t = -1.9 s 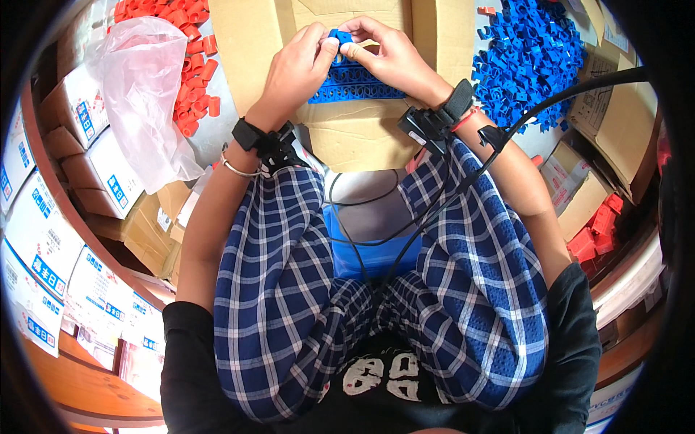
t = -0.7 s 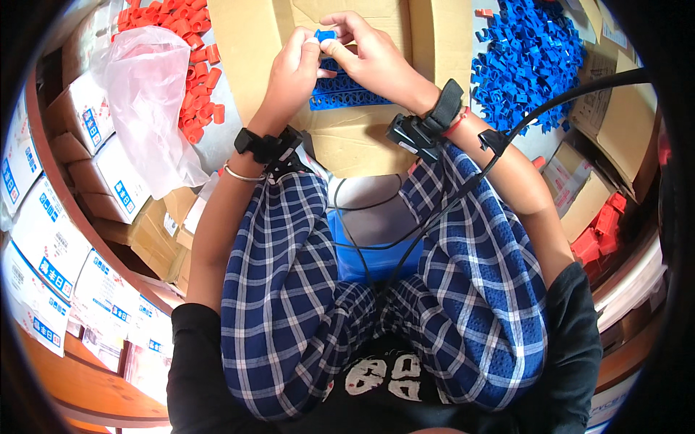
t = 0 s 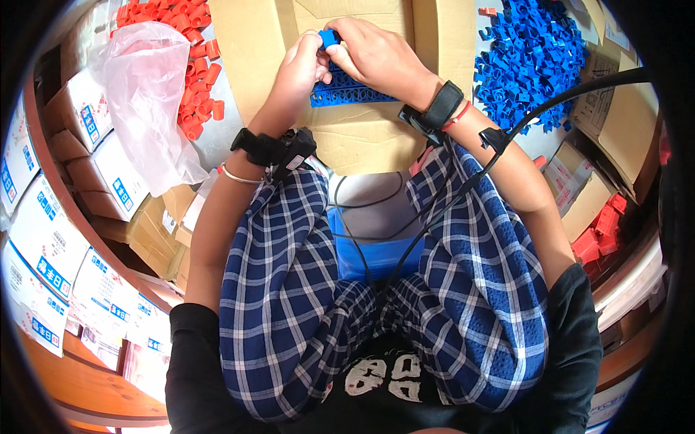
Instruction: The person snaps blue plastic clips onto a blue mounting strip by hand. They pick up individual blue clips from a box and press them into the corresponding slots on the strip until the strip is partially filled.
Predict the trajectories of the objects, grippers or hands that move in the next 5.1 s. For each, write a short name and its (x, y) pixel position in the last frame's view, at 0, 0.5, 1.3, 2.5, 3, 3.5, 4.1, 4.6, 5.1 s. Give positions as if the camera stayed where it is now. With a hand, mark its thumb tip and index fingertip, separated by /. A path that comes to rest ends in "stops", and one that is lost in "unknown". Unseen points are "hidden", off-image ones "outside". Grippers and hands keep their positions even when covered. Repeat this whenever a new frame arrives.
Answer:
blue plastic clip: (329, 38) (332, 34) (334, 33) (340, 23) (338, 29) (344, 30) (355, 40) (352, 43) (348, 45)
blue plastic clip: (324, 36) (326, 33) (329, 30) (330, 21) (324, 25) (336, 44) (325, 22) stops
left hand: (316, 36)/(329, 49) (319, 32)/(337, 49) (326, 36)/(326, 39) (330, 27)/(325, 32) (328, 30)/(321, 40) (328, 36)/(326, 43) (310, 20)/(315, 26) stops
right hand: (330, 49)/(337, 34) (325, 45)/(342, 34) (326, 36)/(331, 34) (331, 35)/(336, 16) (336, 41)/(335, 21) (343, 35)/(335, 20) (354, 42)/(348, 33) (357, 35)/(357, 29) (353, 36)/(356, 34)

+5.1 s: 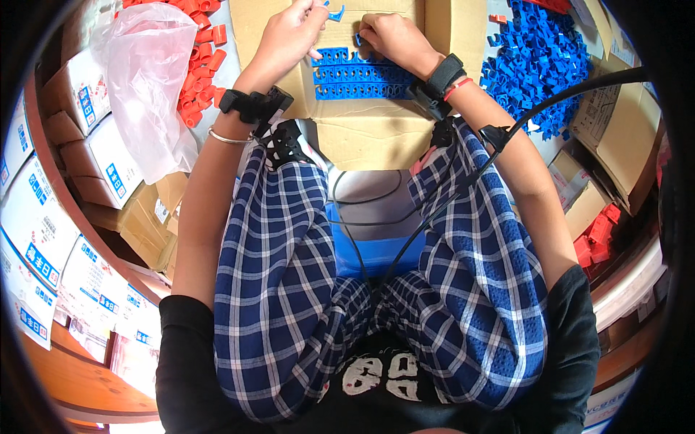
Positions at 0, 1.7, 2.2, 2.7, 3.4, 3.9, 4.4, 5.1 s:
blue plastic clip: (358, 40) (353, 52) (352, 54) (349, 55) (357, 53) (357, 53) hidden hidden
blue plastic clip: (336, 14) (336, 14) (337, 14) (342, 19) (348, 26) (377, 5) (374, 40) (372, 48)
right hand: (363, 31)/(366, 30) (364, 46)/(337, 41) (358, 48)/(325, 40) (357, 48)/(325, 36) (364, 10)/(353, 7) (391, 8)/(391, 7) (464, 9)/(459, 9) (464, 12)/(458, 11)

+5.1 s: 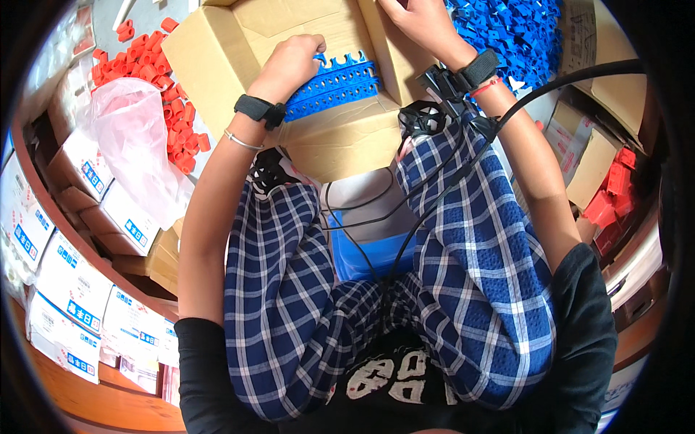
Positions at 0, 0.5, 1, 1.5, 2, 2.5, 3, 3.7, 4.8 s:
handful of blue clips: hidden hidden hidden hidden hidden hidden (457, 27) (485, 15) (288, 3)
left hand: (314, 58)/(319, 48) (309, 57)/(317, 49) (310, 56)/(316, 52) (310, 55)/(316, 52) (309, 49)/(315, 48) (315, 46)/(317, 47) (319, 44)/(318, 48) (263, 25)/(265, 8) (226, 34)/(202, 5)

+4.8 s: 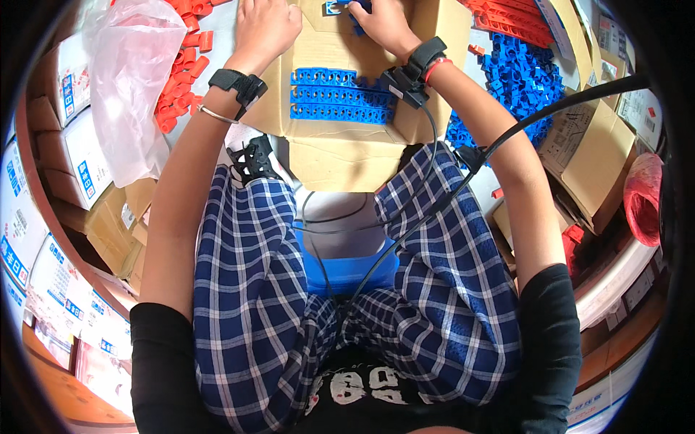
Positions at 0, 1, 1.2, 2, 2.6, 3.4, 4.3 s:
handful of blue clips: (350, 9) (368, 16) stops
blue plastic clip: hidden (369, 62) (371, 69) (368, 77) stops
blue plastic clip: hidden (364, 45) (364, 45) (364, 45) (364, 45) (367, 46) (379, 48)
right hand: outside (371, 68)/(366, 54) (374, 74)/(369, 62) (375, 69)/(366, 64) (376, 68)/(366, 69) (374, 59)/(363, 50) (385, 54)/(379, 47)

